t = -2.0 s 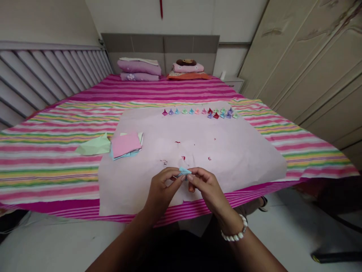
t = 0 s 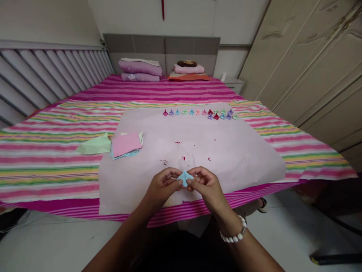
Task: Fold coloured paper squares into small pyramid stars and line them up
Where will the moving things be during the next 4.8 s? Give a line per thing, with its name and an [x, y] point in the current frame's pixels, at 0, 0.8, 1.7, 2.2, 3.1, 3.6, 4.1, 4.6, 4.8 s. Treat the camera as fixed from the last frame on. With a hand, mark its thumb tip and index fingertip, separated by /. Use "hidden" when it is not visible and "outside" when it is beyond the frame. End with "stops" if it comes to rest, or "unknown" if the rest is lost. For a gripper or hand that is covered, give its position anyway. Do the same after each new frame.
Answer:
light blue origami star: [185, 178] [185, 177] [184, 177] [185, 177] [184, 178] [187, 178] [183, 174] [184, 170] [182, 165]
left hand: [185, 181]/[182, 177] [186, 178]/[182, 178] [181, 176]/[182, 174] [183, 180]/[184, 176] [183, 179]/[186, 178] [185, 180]/[181, 180] [182, 171]/[181, 173] [182, 171]/[184, 170] [180, 164]/[183, 163]
right hand: [186, 180]/[188, 174] [187, 180]/[187, 179] [187, 179]/[190, 177] [186, 180]/[189, 178] [187, 177]/[185, 178] [186, 179]/[187, 178] [187, 172]/[186, 167] [187, 167]/[186, 167] [185, 162]/[183, 163]

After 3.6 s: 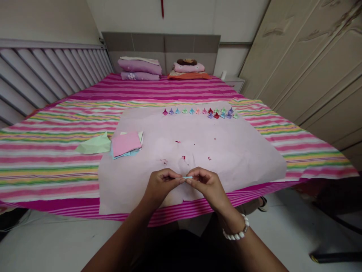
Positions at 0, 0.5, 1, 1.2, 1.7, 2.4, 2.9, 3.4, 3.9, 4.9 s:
light blue origami star: [187, 178] [183, 174] [184, 169] [182, 164] [173, 154] stops
left hand: [185, 179]/[181, 180] [182, 171]/[181, 173] [182, 171]/[184, 170] [180, 163]/[183, 163] [172, 151]/[175, 152] [171, 154]/[174, 154] [171, 156]/[172, 153] [170, 155]/[172, 155] [171, 156]/[172, 155] [169, 154]/[169, 154]
right hand: [186, 179]/[187, 178] [187, 171]/[186, 166] [187, 166]/[186, 166] [185, 161]/[183, 163] [175, 151]/[174, 151] [174, 154]/[174, 155] stops

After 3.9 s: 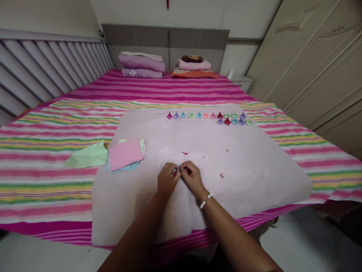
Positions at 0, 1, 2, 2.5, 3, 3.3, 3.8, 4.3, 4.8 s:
light blue origami star: [177, 170] [179, 168] [179, 169] [180, 169] [180, 168] [178, 164] [211, 125] [212, 120] [212, 119]
left hand: [177, 170]/[179, 169] [175, 168]/[175, 169] [176, 171]/[180, 168] [177, 170]/[180, 168] [176, 170]/[179, 168] [177, 167]/[175, 159] [173, 165]/[169, 158] stops
right hand: [182, 169]/[180, 170] [183, 169]/[182, 169] [183, 168]/[182, 169] [185, 168]/[181, 168] [186, 169]/[181, 171] [185, 167]/[183, 170] [215, 129]/[211, 130] [211, 121]/[214, 118] [212, 120]/[213, 118]

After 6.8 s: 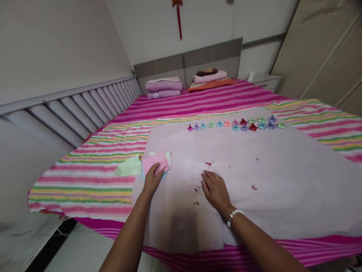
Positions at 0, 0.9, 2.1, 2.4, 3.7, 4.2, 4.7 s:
pink paper sheet: [154, 162] [165, 176] [223, 229] [221, 221] [221, 220] [225, 225] [222, 216]
left hand: [163, 169]/[161, 163] [153, 172]/[157, 167] [223, 219]/[222, 214] [221, 216]/[226, 214] [219, 213]/[222, 212] [221, 219]/[220, 207] [218, 215]/[218, 214]
right hand: [203, 181]/[201, 175] [205, 179]/[202, 174] [235, 223]/[236, 221] [245, 220]/[237, 200] [241, 233]/[235, 214] [239, 238]/[235, 231] [239, 233]/[232, 226]

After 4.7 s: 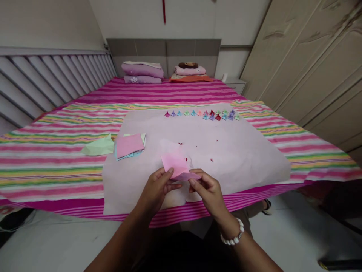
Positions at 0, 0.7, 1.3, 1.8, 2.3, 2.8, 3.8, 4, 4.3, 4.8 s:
pink paper sheet: [180, 168] [185, 175] [174, 166] [176, 169] [180, 170] [188, 175] [192, 182] [191, 183] [187, 179] [187, 179]
left hand: [178, 168]/[179, 171] [159, 157]/[181, 165] [173, 165]/[175, 160] [181, 173]/[184, 171] [185, 176]/[183, 183] [181, 175]/[174, 170] [185, 176]/[183, 181] [184, 175]/[181, 183] [183, 172]/[187, 183] unknown
right hand: [191, 179]/[188, 177] [196, 166]/[199, 167] [198, 173]/[197, 163] [189, 183]/[186, 181] [188, 177]/[191, 166] [187, 176]/[185, 169] [188, 168]/[191, 170] [195, 162]/[197, 170] [196, 167]/[192, 171] [192, 170]/[191, 170]

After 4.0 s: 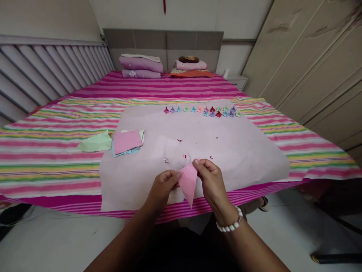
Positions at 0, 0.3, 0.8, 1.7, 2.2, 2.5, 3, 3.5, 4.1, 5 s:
pink paper sheet: [189, 181] [185, 177] [186, 177] [185, 173] [187, 171] [186, 163] [190, 165] [187, 168] stops
right hand: [194, 160]/[196, 168] [194, 165]/[190, 169] [191, 168]/[189, 168] [188, 171]/[184, 166] [191, 170]/[189, 167] [192, 169]/[189, 161] [190, 169]/[194, 172] [189, 169]/[188, 174] stops

